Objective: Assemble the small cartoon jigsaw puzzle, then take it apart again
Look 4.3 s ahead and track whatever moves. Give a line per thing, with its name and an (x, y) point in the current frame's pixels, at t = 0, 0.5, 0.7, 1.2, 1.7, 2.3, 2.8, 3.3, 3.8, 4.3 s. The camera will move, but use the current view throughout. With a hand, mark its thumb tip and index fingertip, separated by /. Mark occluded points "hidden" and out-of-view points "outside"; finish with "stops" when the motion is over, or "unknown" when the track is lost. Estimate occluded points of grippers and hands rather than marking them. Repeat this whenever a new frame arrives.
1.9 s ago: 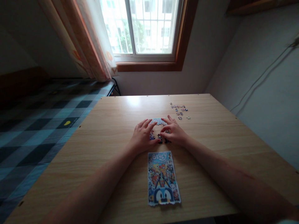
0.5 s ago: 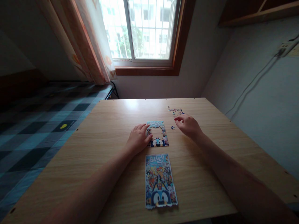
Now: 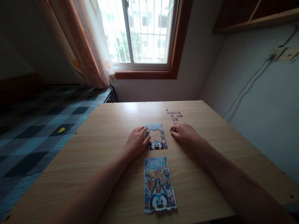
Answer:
small dark multicolored puzzle piece: (171, 131) (172, 132) (172, 133) (167, 133) (165, 133) (164, 132) (164, 133) (161, 139) stops
left hand: (149, 136)/(149, 129) (149, 136)/(149, 128) (150, 136)/(150, 129) (150, 136)/(151, 129) (149, 136)/(151, 130) (149, 137)/(152, 131) (152, 139)/(153, 133) (155, 145)/(156, 144) stops
right hand: (172, 132)/(172, 132) (173, 133)/(173, 133) (173, 134)/(173, 133) (167, 133)/(166, 132) (164, 133)/(164, 131) (164, 131)/(163, 131) (163, 134)/(164, 133) (162, 139)/(160, 139) (162, 140)/(159, 140) (161, 138)/(162, 140)

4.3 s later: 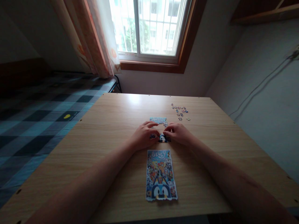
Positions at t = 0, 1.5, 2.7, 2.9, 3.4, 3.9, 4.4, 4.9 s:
small dark blue puzzle piece: (186, 112) (186, 112) (192, 118) (193, 119) (196, 124) (196, 124) (162, 127) (159, 127)
left hand: (157, 138)/(159, 137) (144, 121)/(146, 118) (144, 121)/(146, 117) (143, 121)/(146, 118) (144, 121)/(146, 118) (144, 121)/(146, 118) (153, 127)/(155, 124) (158, 131)/(158, 126)
right hand: (164, 132)/(165, 134) (191, 114)/(188, 111) (193, 118)/(192, 116) (193, 120)/(192, 118) (197, 126)/(195, 125) (199, 128)/(194, 124) (162, 129)/(164, 126) (161, 128)/(162, 125)

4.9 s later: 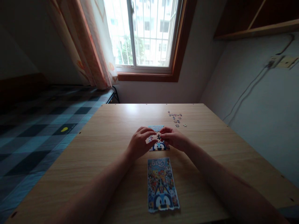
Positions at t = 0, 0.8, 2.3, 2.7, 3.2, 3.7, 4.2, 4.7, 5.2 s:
small dark blue puzzle piece: (158, 136) (154, 140) hidden (157, 141) stops
left hand: (157, 139)/(157, 135) (151, 141)/(153, 141) (154, 139)/(155, 138) (150, 135)/(150, 129) (154, 140)/(150, 130) (153, 140)/(150, 130) (152, 140)/(150, 130) (153, 139)/(151, 130) (148, 133)/(146, 127)
right hand: (160, 136)/(161, 133) (160, 138)/(158, 139) (160, 143)/(159, 146) (168, 128)/(165, 123) (160, 135)/(161, 125) (159, 137)/(158, 127) (158, 137)/(156, 127) (159, 137)/(157, 128) (188, 120)/(184, 117)

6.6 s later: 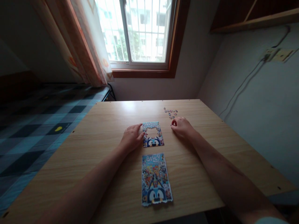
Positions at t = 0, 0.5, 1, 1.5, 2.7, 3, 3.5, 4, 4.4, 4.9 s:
small orange patterned puzzle piece: (172, 126) (165, 121) (154, 133) (153, 135) stops
left hand: (144, 133)/(143, 125) (146, 133)/(147, 125) (149, 134)/(153, 130) (152, 138)/(154, 136) (149, 139)/(150, 129) (149, 139)/(148, 130) (148, 139)/(148, 131) (146, 136)/(147, 131) stops
right hand: (173, 126)/(173, 126) (168, 122)/(164, 122) (153, 134)/(153, 120) (153, 139)/(153, 117) (154, 137)/(152, 139) (155, 137)/(153, 139) (157, 134)/(153, 134) (160, 130)/(155, 126) (159, 131)/(155, 126) (159, 131)/(154, 128)

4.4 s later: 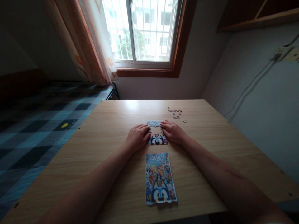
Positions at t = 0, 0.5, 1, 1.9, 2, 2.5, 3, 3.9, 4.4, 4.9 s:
small blue patterned puzzle piece: (173, 114) (173, 114) (173, 114) (173, 114) (173, 114) (173, 114) (173, 114) (173, 114) (172, 114) (169, 122)
left hand: (150, 134)/(151, 129) (150, 133)/(151, 129) (150, 133)/(151, 127) (145, 128)/(143, 123) (145, 128)/(143, 123) (144, 128)/(143, 122) (136, 121)/(132, 115) (134, 117)/(131, 114) stops
right hand: (163, 131)/(158, 125) (163, 130)/(158, 127) (163, 131)/(158, 127) (166, 127)/(160, 122) (167, 126)/(160, 122) (168, 127)/(161, 123) (166, 127)/(160, 122) (190, 110)/(187, 103) (172, 117)/(171, 114) (171, 123)/(170, 121)

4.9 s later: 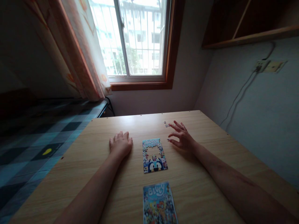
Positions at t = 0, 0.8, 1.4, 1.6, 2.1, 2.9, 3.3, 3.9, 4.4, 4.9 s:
small blue patterned puzzle piece: (168, 140) (171, 143) (166, 148) (160, 154) stops
left hand: (129, 138)/(127, 133) (130, 138)/(128, 133) (140, 140)/(139, 132) (152, 151)/(154, 137) (154, 155)/(156, 139) (157, 154)/(157, 139) (158, 156)/(157, 139) (158, 156)/(157, 139) (144, 135)/(145, 131) (138, 133)/(141, 131)
right hand: (170, 141)/(169, 139) (173, 142)/(172, 143) (168, 148)/(167, 149) (162, 154)/(159, 154) (160, 155)/(157, 156) (161, 156)/(159, 155) (162, 152)/(163, 151) (162, 154)/(162, 153) (184, 126)/(180, 124) (180, 126)/(178, 124)

